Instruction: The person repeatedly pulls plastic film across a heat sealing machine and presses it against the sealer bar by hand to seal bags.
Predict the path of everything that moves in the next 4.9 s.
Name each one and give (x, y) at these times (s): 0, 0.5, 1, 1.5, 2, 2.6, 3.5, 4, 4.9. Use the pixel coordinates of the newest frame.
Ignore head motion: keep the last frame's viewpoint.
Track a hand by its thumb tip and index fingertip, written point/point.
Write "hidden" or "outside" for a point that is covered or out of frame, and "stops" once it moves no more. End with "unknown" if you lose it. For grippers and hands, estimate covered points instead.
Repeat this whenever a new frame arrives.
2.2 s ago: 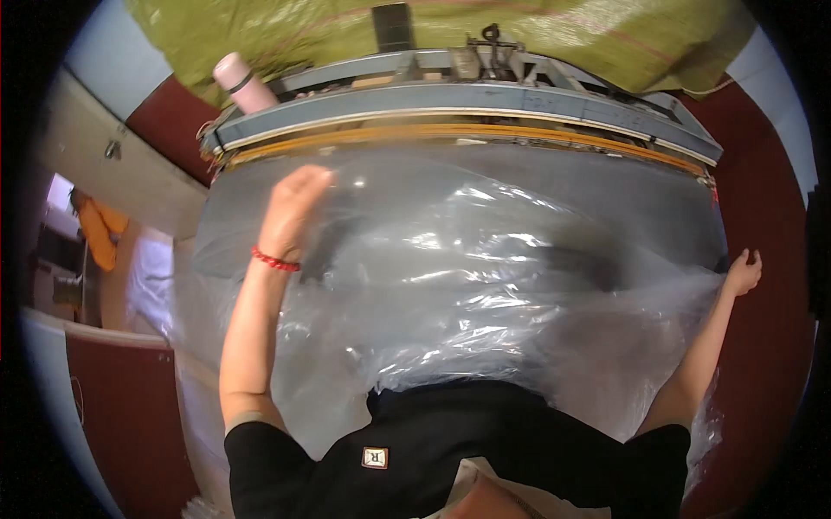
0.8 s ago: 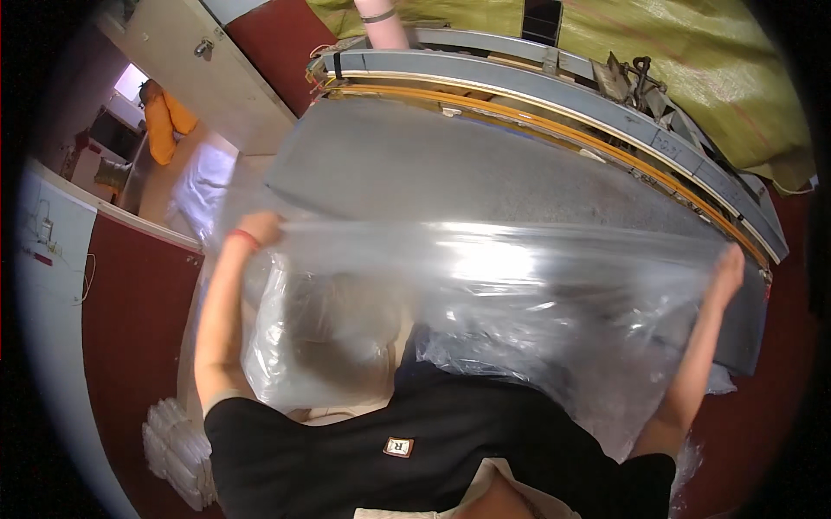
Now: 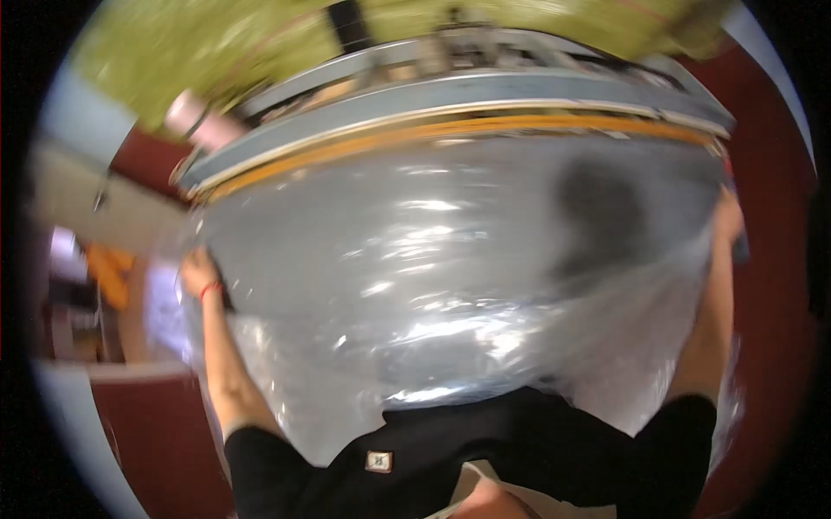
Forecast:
clear plastic film sheet: (454, 272) (530, 265) (533, 265) (412, 302) (428, 277) (450, 281) (499, 242) (491, 243) (465, 265)
left hand: (202, 247)/(195, 251) (672, 251)/(664, 238) (599, 376)/(615, 375) (144, 318)/(143, 313) (276, 265)/(263, 235) (314, 192)/(310, 182) (247, 174)/(251, 182) (241, 183)/(241, 185) (288, 330)/(279, 311)
right hand: (724, 191)/(723, 189) (723, 182)/(717, 187) (719, 182)/(714, 180) (713, 174)/(711, 175) (728, 198)/(729, 199) (770, 235)/(767, 227) (691, 130)/(691, 138) (706, 141)/(706, 142) (673, 187)/(679, 194)

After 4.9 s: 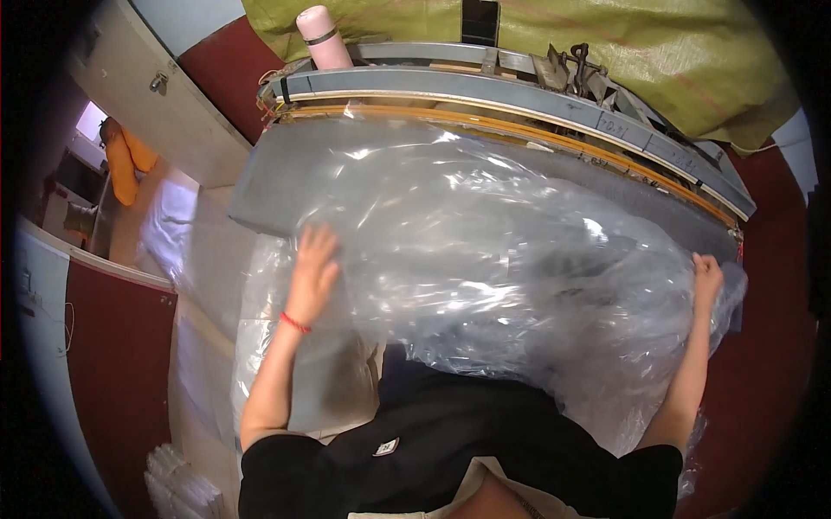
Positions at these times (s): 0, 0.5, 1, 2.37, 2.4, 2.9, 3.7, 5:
clear plastic film sheet: (500, 266) (527, 277) (521, 272) (528, 253) (530, 251) (522, 258) (510, 284) (487, 272)
left hand: (332, 260)/(330, 238) (395, 205)/(391, 189) (361, 171)/(363, 158) (333, 110)/(332, 115) (334, 110)/(333, 116) (324, 116)/(324, 117) (380, 178)/(378, 174) (398, 210)/(395, 191)
right hand: (697, 252)/(699, 260) (712, 272)/(714, 282) (711, 275)/(713, 285) (702, 199)/(700, 202) (702, 199)/(701, 202) (718, 214)/(719, 215) (689, 356)/(692, 355) (487, 91)/(483, 94)

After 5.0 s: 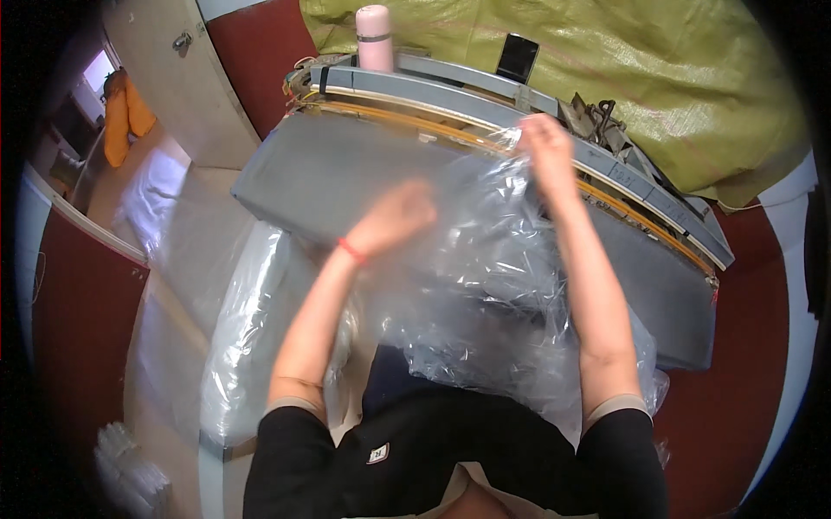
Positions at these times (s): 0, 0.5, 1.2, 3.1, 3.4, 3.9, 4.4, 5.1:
clear plastic film sheet: (493, 292) (456, 284) (450, 283) (581, 358) stops
clear plastic film sheet: hidden hidden hidden (237, 209) (272, 268) (464, 271) (576, 278) (556, 285)
left hand: (434, 217)/(432, 199) (211, 169)/(210, 160) (285, 135)/(271, 132) (133, 321)/(130, 301) (285, 454)/(286, 440) (513, 231)/(530, 167) (615, 218)/(615, 215) (593, 207)/(592, 203)
right hand: (534, 128)/(528, 130) (699, 273)/(698, 272) (709, 319)/(711, 326) (602, 56)/(598, 26) (548, 215)/(540, 208) (601, 257)/(594, 245) (684, 272)/(702, 264) (679, 276)/(642, 266)

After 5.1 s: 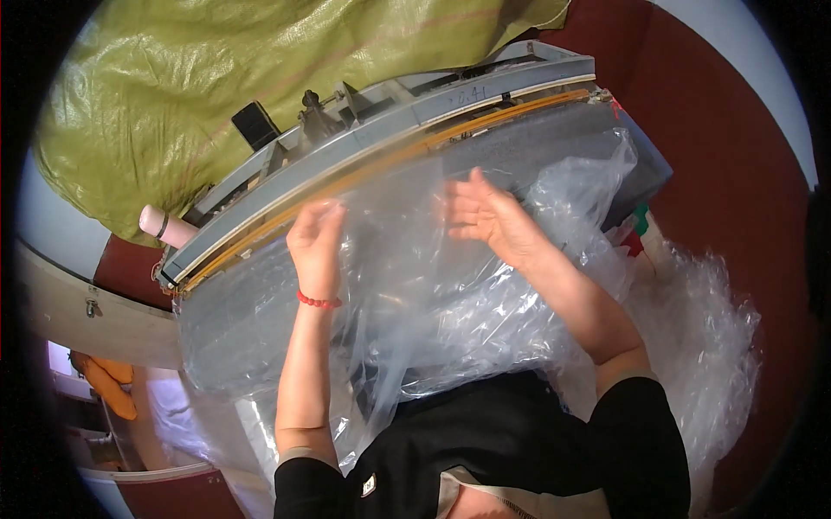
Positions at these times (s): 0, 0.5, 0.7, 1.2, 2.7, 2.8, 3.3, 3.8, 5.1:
clear plastic film sheet: (370, 298) (403, 283) (435, 274) (478, 260) (413, 278) (403, 279) (386, 266) (382, 284) (417, 320)
left hand: (339, 211)/(338, 207) (350, 225)/(350, 223) (374, 247)/(370, 250) (366, 259)/(358, 262) (224, 248)/(231, 246) (219, 261)/(226, 266) (216, 259)/(219, 266) (221, 265)/(221, 266) (219, 342)/(224, 337)
right hand: (480, 169)/(447, 194) (493, 154)/(494, 155) (531, 135)/(530, 139) (616, 138)/(623, 140) (622, 98)/(614, 98) (585, 99)/(585, 98) (556, 98)/(563, 99) (560, 90)/(569, 92) (610, 144)/(615, 145)

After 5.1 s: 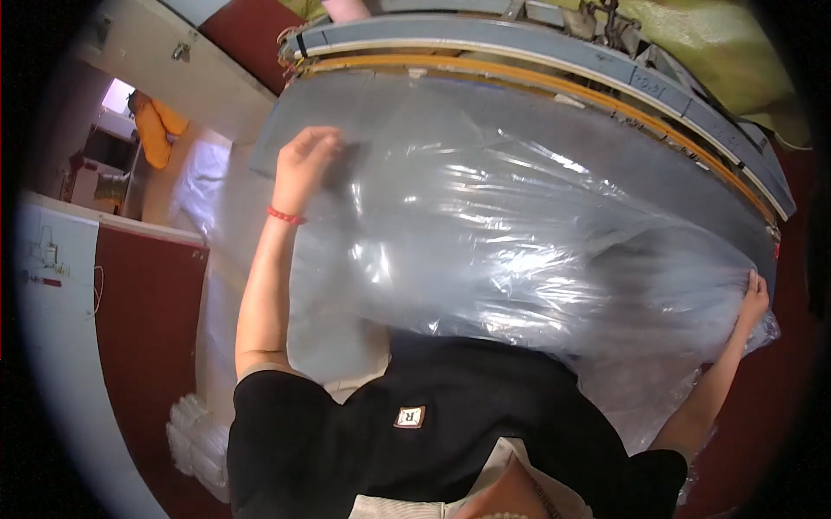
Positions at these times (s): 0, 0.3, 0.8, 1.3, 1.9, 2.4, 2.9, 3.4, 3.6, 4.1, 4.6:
clear plastic film sheet: (506, 247) (505, 251) (513, 251) (537, 243) (535, 244) (557, 211) (561, 212) (577, 245) (546, 250) (499, 218) (499, 241)
left hand: (326, 137)/(335, 135) (356, 246)/(355, 236) (354, 238)/(355, 238) (409, 104)/(407, 99) (417, 88)/(410, 87) (346, 61)/(347, 67) (332, 65)/(337, 67) (286, 122)/(280, 119) (434, 278)/(434, 258) (232, 195)/(235, 187) (505, 73)/(489, 44)
right hand: (754, 272)/(754, 275) (755, 269)/(756, 273) (755, 271)/(754, 274) (761, 317)/(757, 317) (764, 318)/(760, 317) (745, 188)/(744, 194) (754, 205)/(756, 210) (749, 351)/(751, 371) (730, 351)/(722, 342) (681, 116)/(677, 70) (585, 66)/(593, 65)

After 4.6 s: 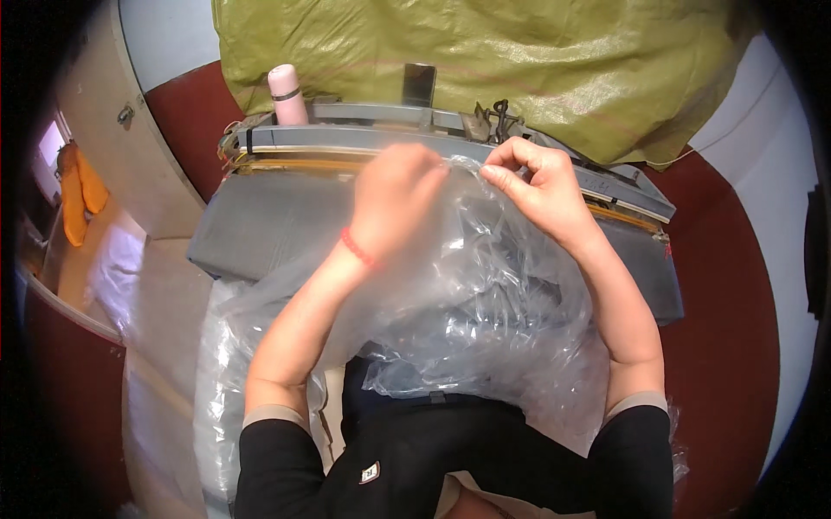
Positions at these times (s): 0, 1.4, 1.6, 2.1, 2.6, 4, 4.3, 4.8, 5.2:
clear plastic film sheet: (448, 292) (385, 325) (384, 264) (405, 290) (474, 329) (421, 329) (420, 343) (429, 322) (440, 318)
left hand: (442, 178)/(432, 158) (150, 221)/(153, 211) (159, 147)/(148, 136) (253, 211)/(242, 196) (429, 219)/(431, 217) (131, 207)/(124, 193) (330, 265)/(328, 234) (328, 233)/(324, 216) (330, 215)/(321, 201)
right hand: (494, 169)/(498, 166) (691, 314)/(690, 316) (687, 286)/(689, 290) (677, 284)/(680, 287) (664, 273)/(664, 276) (666, 268)/(663, 270) (672, 274)/(671, 278) (674, 276)/(673, 281) (691, 286)/(687, 285)

